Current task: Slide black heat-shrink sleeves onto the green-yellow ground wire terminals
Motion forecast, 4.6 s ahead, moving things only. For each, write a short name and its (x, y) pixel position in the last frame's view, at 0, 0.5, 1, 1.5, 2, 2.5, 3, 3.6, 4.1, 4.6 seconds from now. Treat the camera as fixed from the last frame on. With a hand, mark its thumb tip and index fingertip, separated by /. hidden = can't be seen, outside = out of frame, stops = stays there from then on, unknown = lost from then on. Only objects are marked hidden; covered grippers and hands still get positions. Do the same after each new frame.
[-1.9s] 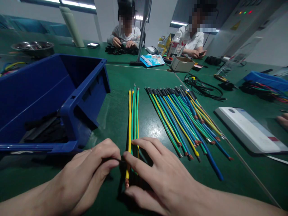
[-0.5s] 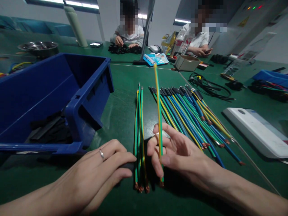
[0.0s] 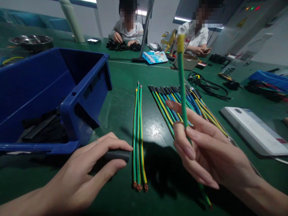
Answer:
green-yellow ground wire: (186, 126) (168, 155) (173, 158) (170, 169) (171, 171) (167, 177) (168, 178) (169, 174) (165, 177) (165, 177)
black heat-shrink sleeve: (117, 157) (116, 146) (115, 138) (114, 143) (115, 144) (125, 161) (127, 163) (129, 154) (137, 165) (134, 163)
left hand: (121, 158)/(131, 152) (115, 148)/(119, 148) (113, 142)/(118, 134) (113, 140)/(119, 137) (113, 142)/(118, 139) (122, 156)/(136, 161) (125, 159)/(134, 149) (123, 150)/(122, 145) (131, 159)/(130, 158) (131, 160)/(128, 156)
right hand: (183, 127)/(168, 115) (160, 158)/(148, 151) (151, 157)/(158, 165) (151, 173)/(154, 181) (150, 172)/(154, 183) (150, 185)/(150, 191) (150, 186)/(149, 195) (149, 176)/(152, 186) (149, 182)/(149, 190) (147, 187)/(148, 191)

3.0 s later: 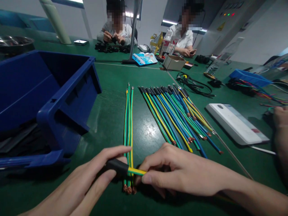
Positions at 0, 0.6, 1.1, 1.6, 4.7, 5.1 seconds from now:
green-yellow ground wire: (158, 177) (159, 173) (155, 176) (154, 177) (156, 127) (158, 122)
black heat-shrink sleeve: (118, 167) (119, 158) (128, 168) (125, 166) hidden (139, 101)
left hand: (116, 163)/(125, 152) (113, 155)/(113, 148) (121, 163)/(121, 161) (121, 163)/(119, 160) unknown
right hand: (139, 187)/(140, 196) (138, 177)/(143, 187) (138, 184)/(140, 192) (137, 189)/(139, 192) (158, 130)/(148, 128) (159, 132)/(149, 125)

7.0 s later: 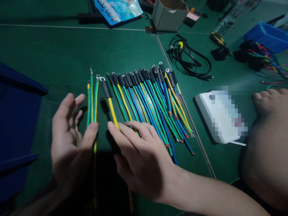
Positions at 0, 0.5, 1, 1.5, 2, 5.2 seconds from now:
green-yellow ground wire: (119, 133) (123, 141) (115, 131) (102, 130) (96, 131) (97, 132)
black heat-shrink sleeve: (106, 89) (109, 93) (104, 87) (99, 82) (93, 81) (95, 82)
thin green-yellow ground wire: (88, 120) (88, 120) (88, 120) (88, 120) (88, 120) (89, 171)
left hand: (100, 123)/(74, 94) (106, 126)/(117, 119) (102, 126)/(114, 113) (94, 176)/(100, 151) (92, 201)/(93, 168) unknown
right hand: (117, 153)/(108, 129) (122, 140)/(114, 128) (114, 150)/(110, 121) (115, 152)/(104, 138) (118, 163)/(105, 147) (77, 199)/(88, 191)

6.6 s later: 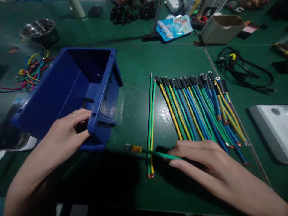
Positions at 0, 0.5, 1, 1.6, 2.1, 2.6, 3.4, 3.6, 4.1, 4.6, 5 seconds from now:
thin green-yellow ground wire: (191, 161) (215, 136) (197, 125) (198, 127) (198, 130) (198, 131) (187, 126) stops
black heat-shrink sleeve: hidden (137, 155) (143, 132) (142, 129) (142, 131) (148, 132) (149, 128) (149, 128) (150, 127) stops
left hand: (100, 123)/(100, 122) (134, 151)/(133, 151) (141, 126)/(140, 138) (139, 126)/(139, 134) (144, 128)/(145, 133) (151, 136)/(147, 121) (147, 131)/(143, 127) (147, 131)/(143, 125) (145, 128)/(144, 127) stops
right hand: (173, 168)/(166, 167) (185, 131)/(190, 138) (178, 124)/(189, 134) (177, 126)/(187, 134) (174, 128)/(185, 135) (169, 133)/(177, 135) (171, 129)/(173, 128) (171, 129)/(172, 128) (172, 129)/(173, 128) stops

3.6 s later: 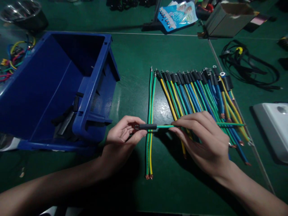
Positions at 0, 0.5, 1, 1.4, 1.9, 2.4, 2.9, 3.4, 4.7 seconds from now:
thin green-yellow ground wire: (191, 125) (192, 125) (193, 125) (193, 125) (191, 127) (183, 123) (186, 122) (189, 110) (166, 128)
black heat-shrink sleeve: (148, 127) (149, 126) (150, 126) (150, 126) (149, 128) (141, 126) (147, 113) (158, 83) (152, 87)
left hand: (145, 130)/(142, 124) (143, 127)/(142, 126) (145, 129)/(144, 129) (143, 128)/(143, 127) (137, 123)/(140, 134) (130, 122)/(134, 138) (128, 122)/(139, 127) (154, 146)/(157, 128) (145, 143)/(155, 124)
right hand: (172, 128)/(173, 127) (173, 128)/(174, 127) (174, 128)/(176, 126) (173, 128)/(176, 126) (173, 131)/(174, 131) (173, 127)/(183, 126) (180, 125)/(192, 127) (194, 117)/(186, 114) (165, 134)/(158, 122)

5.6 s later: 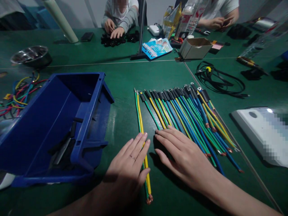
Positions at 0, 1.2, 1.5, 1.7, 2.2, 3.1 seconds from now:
thin green-yellow ground wire: (160, 131) (164, 124) stops
left hand: (147, 164)/(151, 143) (141, 161)/(149, 141) (143, 161)/(145, 136) (135, 154)/(146, 139) (135, 154)/(147, 137) (141, 160)/(141, 138)
right hand: (158, 151)/(154, 138) (158, 148)/(157, 131) (157, 165)/(150, 149) (145, 201)/(142, 165) (146, 207)/(141, 163) (150, 167)/(143, 146)

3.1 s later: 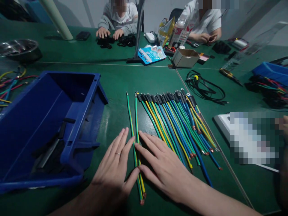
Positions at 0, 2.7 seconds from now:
green-yellow ground wire: (138, 141) (186, 134)
left hand: (133, 161)/(133, 138) (130, 160)/(122, 160)
right hand: (141, 166)/(135, 146) (180, 138)/(180, 138)

